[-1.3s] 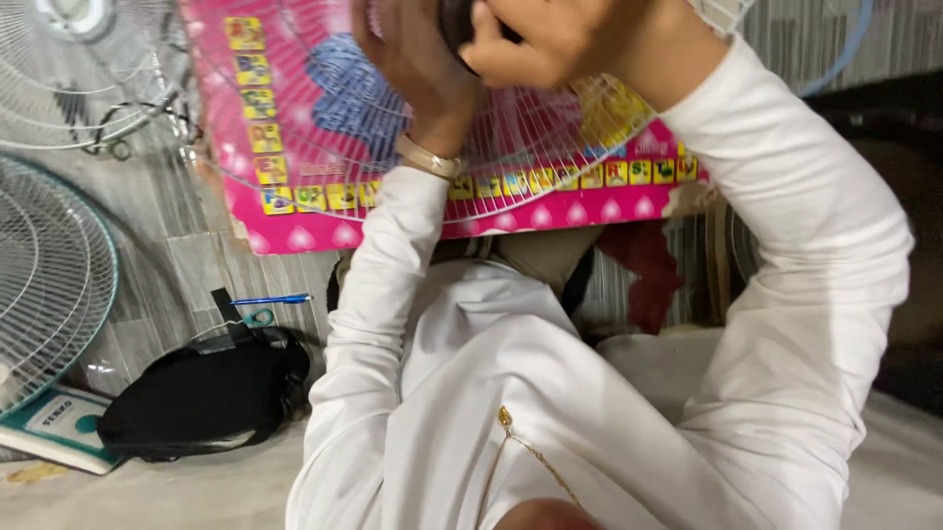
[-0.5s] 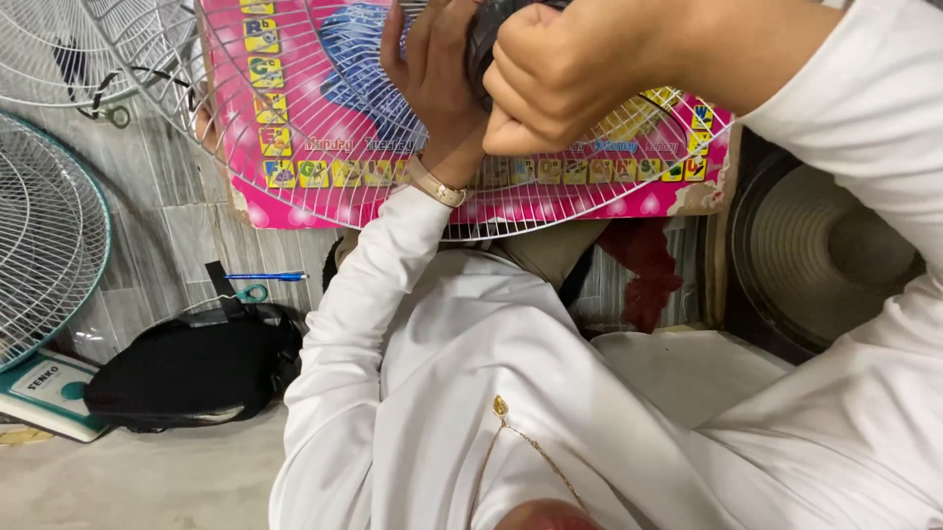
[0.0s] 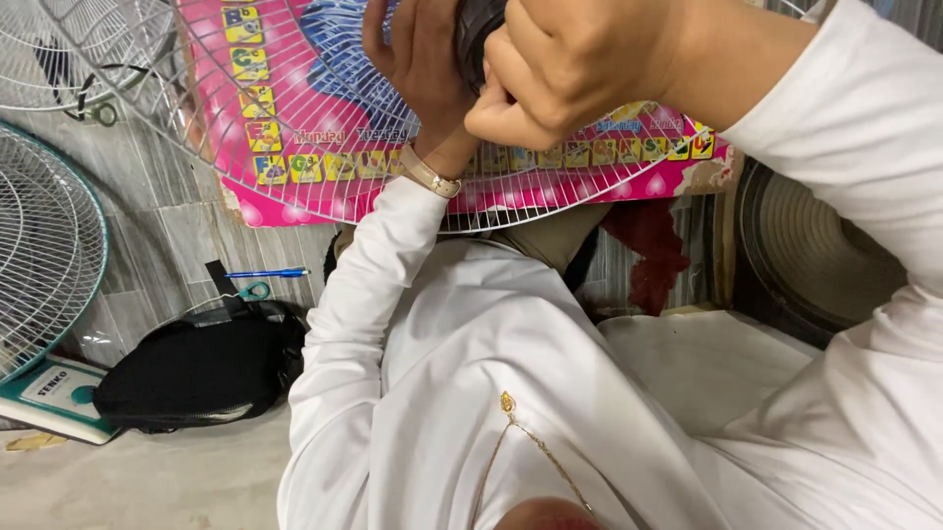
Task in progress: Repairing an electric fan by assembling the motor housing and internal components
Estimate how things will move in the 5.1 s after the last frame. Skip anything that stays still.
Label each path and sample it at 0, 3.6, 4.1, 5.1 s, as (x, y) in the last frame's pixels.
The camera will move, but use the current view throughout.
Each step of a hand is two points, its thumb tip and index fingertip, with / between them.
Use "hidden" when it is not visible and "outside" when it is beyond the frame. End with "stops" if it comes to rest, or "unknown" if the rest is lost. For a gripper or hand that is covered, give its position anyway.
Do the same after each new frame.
black fan blade locking cap: (494, 41) (510, 79) (529, 78) (511, 97)
translucent smoky fan blade: (489, 34) (540, 57) (540, 57) (551, 97)
right hand: (502, 34)/(533, 81) (758, 178)/(860, 59) (571, 124)/(583, 81) (488, 149)/(478, 108)

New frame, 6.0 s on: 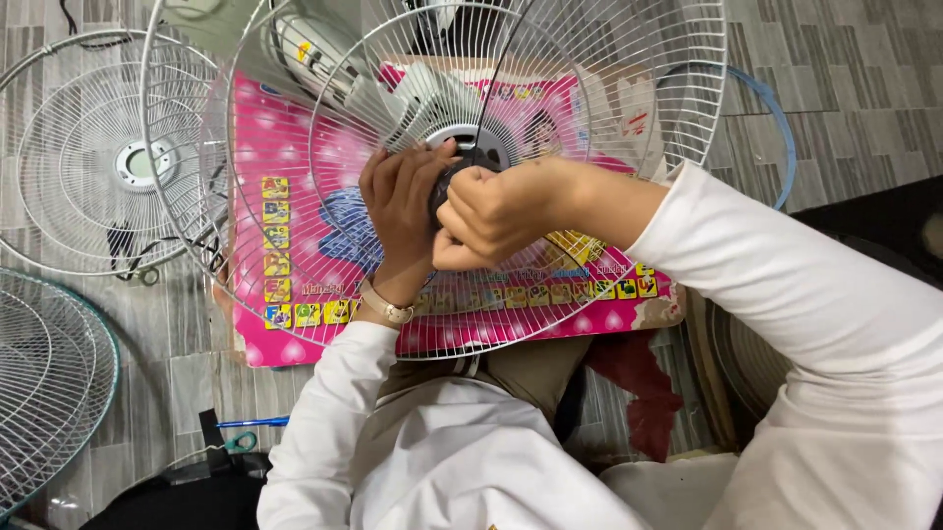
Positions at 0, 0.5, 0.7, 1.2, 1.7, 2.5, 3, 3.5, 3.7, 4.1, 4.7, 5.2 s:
translucent smoky fan blade: (463, 190) (466, 187) (459, 187) (454, 194) (476, 184) (449, 194) (449, 202) (442, 184) (448, 181) (463, 171) (445, 150) (486, 155)
left hand: (458, 165)/(452, 161) (458, 166)/(452, 162) (461, 166)/(453, 161) (463, 173)/(457, 157) (446, 174)/(423, 131) (444, 180)/(433, 131) (467, 182)/(419, 136) (455, 185)/(435, 137) (456, 178)/(441, 137) (458, 176)/(446, 140) (447, 171)/(445, 132) (449, 177)/(441, 145)
right hand: (453, 224)/(461, 224) (459, 226)/(468, 222) (456, 221)/(470, 225) (455, 211)/(467, 223) (451, 215)/(484, 181) (438, 197)/(472, 181) (458, 193)/(472, 192) (431, 213)/(439, 203) (409, 244)/(430, 244) (437, 290)/(468, 265) (490, 293)/(495, 273) (457, 326)/(471, 292)

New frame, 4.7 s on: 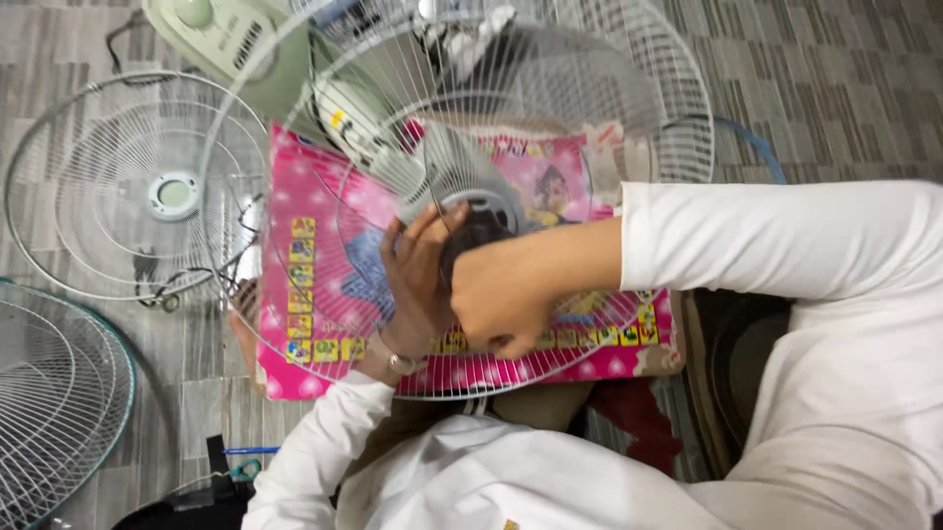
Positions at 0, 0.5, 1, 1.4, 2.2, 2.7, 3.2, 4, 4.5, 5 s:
translucent smoky fan blade: (477, 252) (479, 258) (483, 264) (492, 255) (529, 257) (510, 259) (483, 281) (475, 281) (483, 280) (478, 291)
left hand: (466, 240)/(467, 206) (466, 241)/(461, 213) (465, 255)/(455, 228) (466, 257)/(463, 214) (495, 276)/(491, 223) (478, 274)/(491, 215) (448, 301)/(476, 229) (443, 347)/(433, 284) (459, 330)/(456, 297) (447, 340)/(432, 290)
right hand: (500, 351)/(505, 331) (469, 385)/(482, 350) (487, 385)/(466, 369) (508, 364)/(514, 343) (504, 371)/(530, 347) (452, 357)/(494, 343) (452, 332)/(465, 318) (462, 315)/(474, 290) (472, 341)/(501, 315) (459, 327)/(497, 303)

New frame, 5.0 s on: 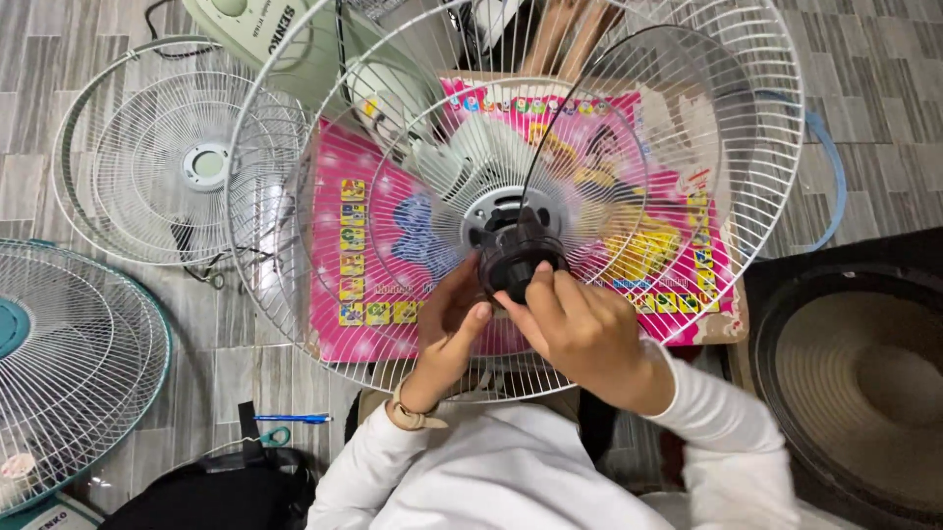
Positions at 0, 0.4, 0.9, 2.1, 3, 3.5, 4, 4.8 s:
left hand: (488, 308)/(472, 257) (489, 308)/(478, 257) (480, 302)/(471, 255) (485, 294)/(492, 248) (484, 288)/(492, 250) (473, 365)/(467, 328) (538, 281)/(546, 267) (553, 277)/(533, 291)
right hand: (504, 294)/(544, 270) (519, 287)/(532, 260) (530, 251)/(531, 258) (511, 294)/(513, 291) (518, 286)/(529, 284) (614, 292)/(629, 277) (553, 338)/(550, 313) (540, 319)/(521, 284)

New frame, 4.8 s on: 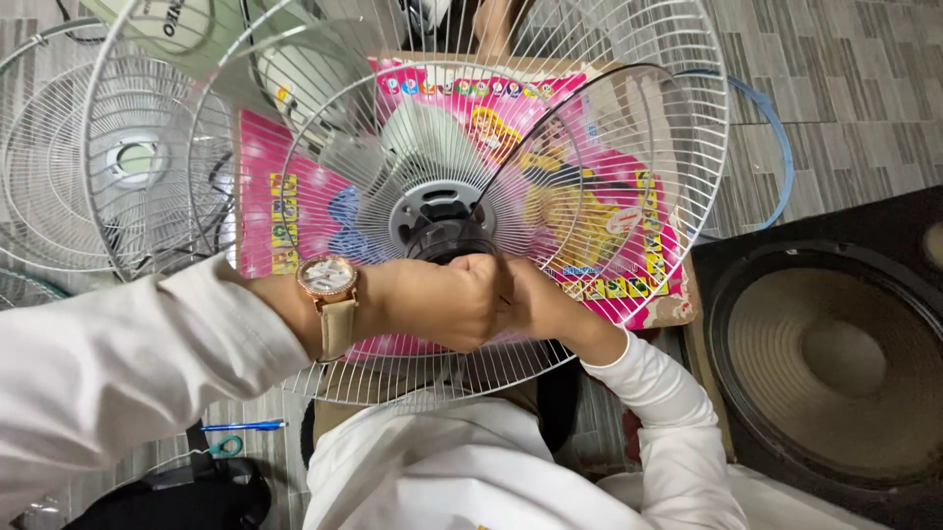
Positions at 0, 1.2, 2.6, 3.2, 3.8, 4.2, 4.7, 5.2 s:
black fan blade locking cap: (454, 265) (453, 278) (455, 270) (458, 271) (460, 267) (465, 270) (461, 272) (464, 282)
translucent smoky fan blade: (449, 247) (447, 261) (451, 256) (457, 257) (461, 253) (462, 254) (460, 257) (467, 271)
left hand: (472, 278)/(452, 294) (460, 332)/(460, 312) (437, 277)/(461, 192) (420, 302)/(408, 261) (418, 289)/(423, 258) (424, 289)/(428, 257) (421, 288)/(425, 258) (437, 306)/(431, 264)
right hand: (474, 318)/(451, 284) (462, 320)/(448, 282) (425, 287)/(463, 247) (433, 332)/(439, 320) (425, 388)/(461, 343) (440, 389)/(470, 344) (402, 377)/(447, 350) (410, 346)/(423, 340)

